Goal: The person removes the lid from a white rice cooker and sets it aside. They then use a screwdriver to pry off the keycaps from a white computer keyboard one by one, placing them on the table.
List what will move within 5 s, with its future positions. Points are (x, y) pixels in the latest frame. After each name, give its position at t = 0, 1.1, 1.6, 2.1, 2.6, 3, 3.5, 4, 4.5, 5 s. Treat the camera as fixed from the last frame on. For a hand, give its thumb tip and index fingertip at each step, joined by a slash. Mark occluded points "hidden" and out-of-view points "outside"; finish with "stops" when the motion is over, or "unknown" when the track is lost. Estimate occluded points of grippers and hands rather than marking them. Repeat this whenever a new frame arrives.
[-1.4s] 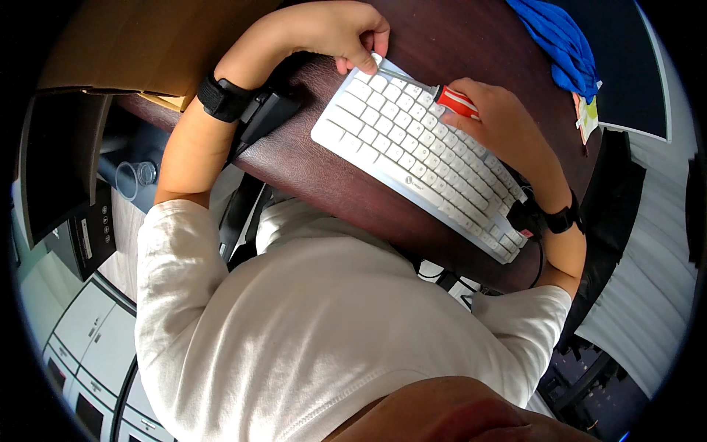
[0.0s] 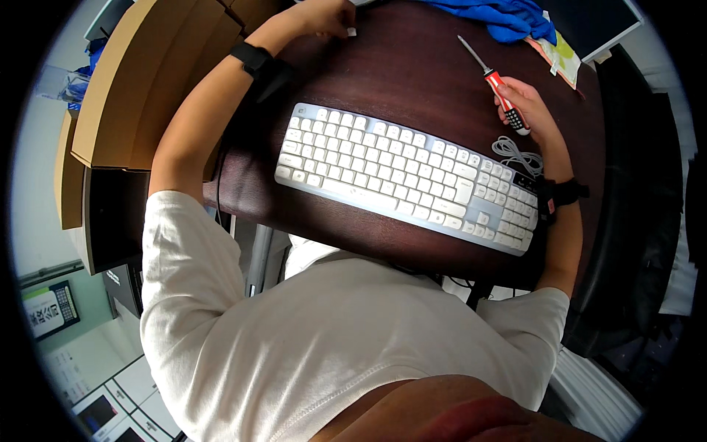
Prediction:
red and white screwdriver: (495, 82) (492, 80) (428, 129) (380, 109) (364, 100) (340, 87) (378, 80) (396, 78) (400, 84) (402, 81)
left hand: (347, 34)/(347, 23) (342, 28)/(339, 18) (328, 118)/(331, 108) (333, 115)/(332, 107) stops
right hand: (497, 83)/(490, 90) (498, 84)/(488, 88) (450, 140)/(441, 124) (397, 115)/(395, 104) (377, 90)/(389, 83) (344, 80)/(374, 67) (400, 82)/(386, 70) (417, 84)/(395, 76) (416, 85)/(402, 80) (421, 83)/(411, 81)

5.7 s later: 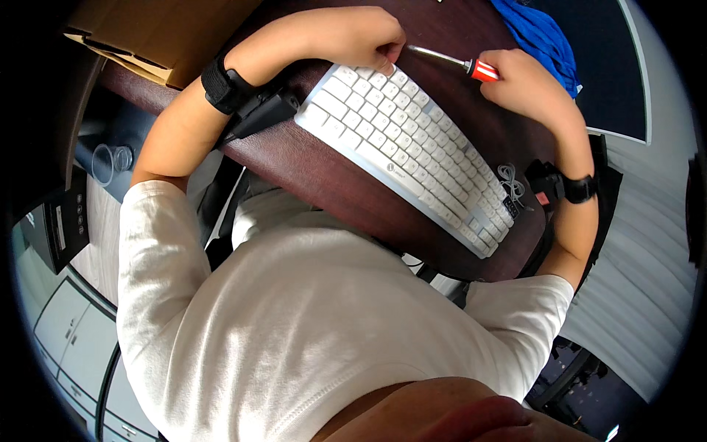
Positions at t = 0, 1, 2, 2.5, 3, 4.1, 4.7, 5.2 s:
red and white screwdriver: (474, 67) (440, 108) (428, 137) (487, 163) (487, 189) (444, 140) (440, 123) (440, 115)
left hand: (391, 70)/(386, 59) (392, 69)/(387, 58) (395, 72)/(392, 62) (462, 14)/(465, 6) outside (386, 83)/(397, 70) (388, 84)/(399, 69) (389, 77)/(399, 64)
right hand: (488, 89)/(486, 79) (450, 141)/(469, 136) (420, 157)/(422, 151) (480, 177)/(473, 171) (482, 199)/(475, 192) (451, 175)/(445, 158) (448, 148)/(447, 157) (457, 125)/(466, 145)

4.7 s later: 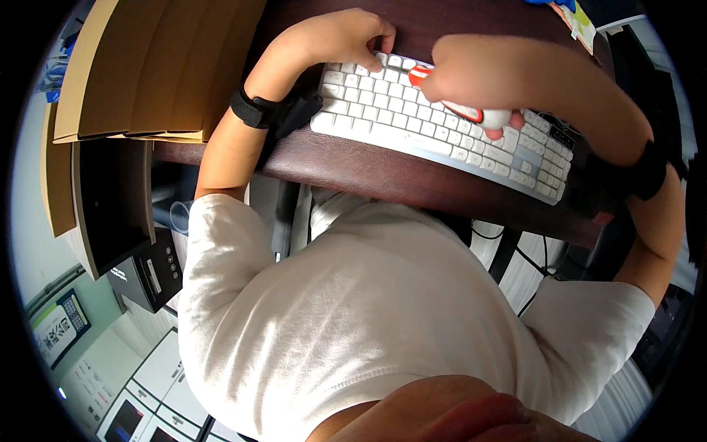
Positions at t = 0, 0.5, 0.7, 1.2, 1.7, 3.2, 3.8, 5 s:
white computer keyboard: (444, 124) (444, 124) (444, 124) (444, 124) (447, 122) (455, 98) (444, 103) (444, 103)
red and white screwdriver: (422, 77) (415, 71) (420, 62) (431, 93) (433, 70) (577, 123) (467, 76) (430, 107)
left hand: (379, 68)/(383, 51) (378, 62)/(382, 47) (378, 67)/(381, 53) (383, 65)/(386, 49) (382, 65)/(382, 52) (369, 130)/(382, 46) (375, 76)/(372, 65) (380, 77)/(378, 67)
right hand: (437, 95)/(452, 106) (432, 71)/(456, 85) (409, 49)/(441, 72) (436, 120)/(446, 121) (468, 87)/(472, 63) (568, 142)/(568, 138) (489, 105)/(503, 86) (448, 137)/(457, 112)

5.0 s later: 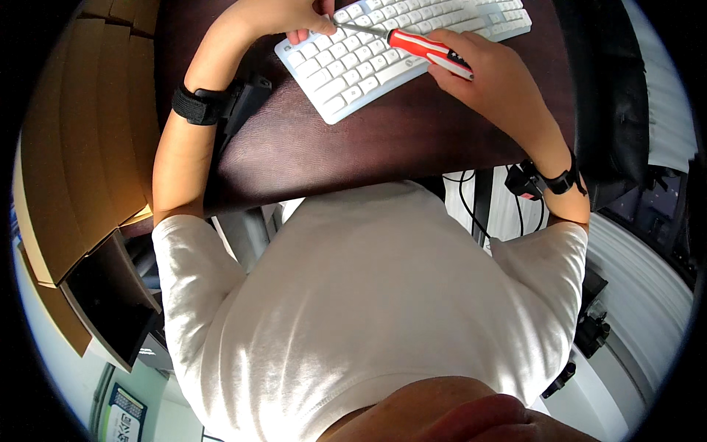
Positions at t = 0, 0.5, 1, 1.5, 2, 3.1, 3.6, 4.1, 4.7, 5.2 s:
red and white screwdriver: (403, 40) (439, 37) (461, 26) (456, 26) (459, 25) (435, 30) (408, 15) (417, 33) (415, 37) (427, 35)
white keycap: (329, 20) outside outside outside outside hidden hidden hidden hidden hidden
white keycap: (343, 16) (343, 16) (343, 16) (343, 16) (343, 16) (343, 16) (343, 16) (343, 15) (343, 14) outside
left hand: (332, 29)/(325, 21) outside outside outside outside (345, 24)/(336, 13) (350, 27)/(336, 17) (338, 23)/(325, 7) (339, 27)/(318, 15) outside
right hand: (434, 66)/(435, 38) (463, 60)/(462, 42) (480, 51)/(472, 37) (477, 50)/(470, 38) (479, 50)/(471, 39) (470, 48)/(464, 29) (446, 25)/(440, 0) (450, 55)/(448, 33) (444, 62)/(444, 40) (460, 54)/(454, 36)

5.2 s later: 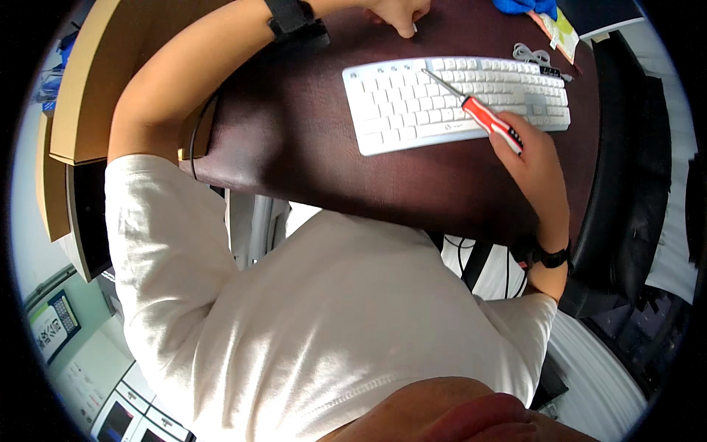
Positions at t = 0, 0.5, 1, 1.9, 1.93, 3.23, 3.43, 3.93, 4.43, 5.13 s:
red and white screwdriver: (475, 108) (481, 114) (482, 116) (484, 119) (484, 118) (496, 125) (511, 100) (490, 53) (489, 53) (480, 40)
white keycap: (414, 28) outside hidden hidden hidden hidden outside stops
left hand: (404, 32)/(398, 23) outside outside outside outside (417, 19)/(413, 5) (423, 72)/(416, 55) (420, 81)/(417, 63) (425, 82)/(419, 62) (437, 81)/(418, 64)
right hand: (495, 134)/(497, 117) (498, 142)/(502, 128) (498, 145)/(504, 130) (500, 149)/(504, 132) (499, 148)/(504, 132) (508, 151)/(513, 133) (519, 129)/(524, 112) (497, 81)/(501, 68) (495, 81)/(501, 69) (497, 63)/(499, 46)

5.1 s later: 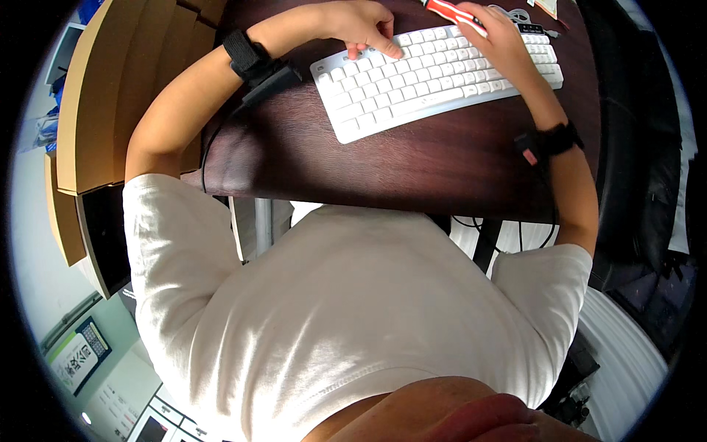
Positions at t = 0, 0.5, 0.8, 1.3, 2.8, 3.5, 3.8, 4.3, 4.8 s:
white computer keyboard: (436, 77) (442, 89) stops
red and white screwdriver: (437, 7) (454, 13) (458, 10) (458, 10) (470, 9) (468, 8) (468, 8) (472, 9) (492, 62)
white keycap: (387, 41) (387, 41) (387, 41) (409, 51) hidden outside outside outside hidden
left hand: (402, 58)/(380, 46) (402, 65)/(388, 50) (402, 64)/(390, 51) (403, 65)/(386, 53) outside outside outside outside (409, 59)/(401, 46)
right hand: (461, 25)/(460, 7) (473, 33)/(471, 18) (476, 32)/(477, 19) (477, 33)/(477, 20) (485, 33)/(485, 23) (485, 32)/(483, 23) (485, 33)/(484, 23) (484, 33)/(482, 23) (519, 84)/(518, 66)

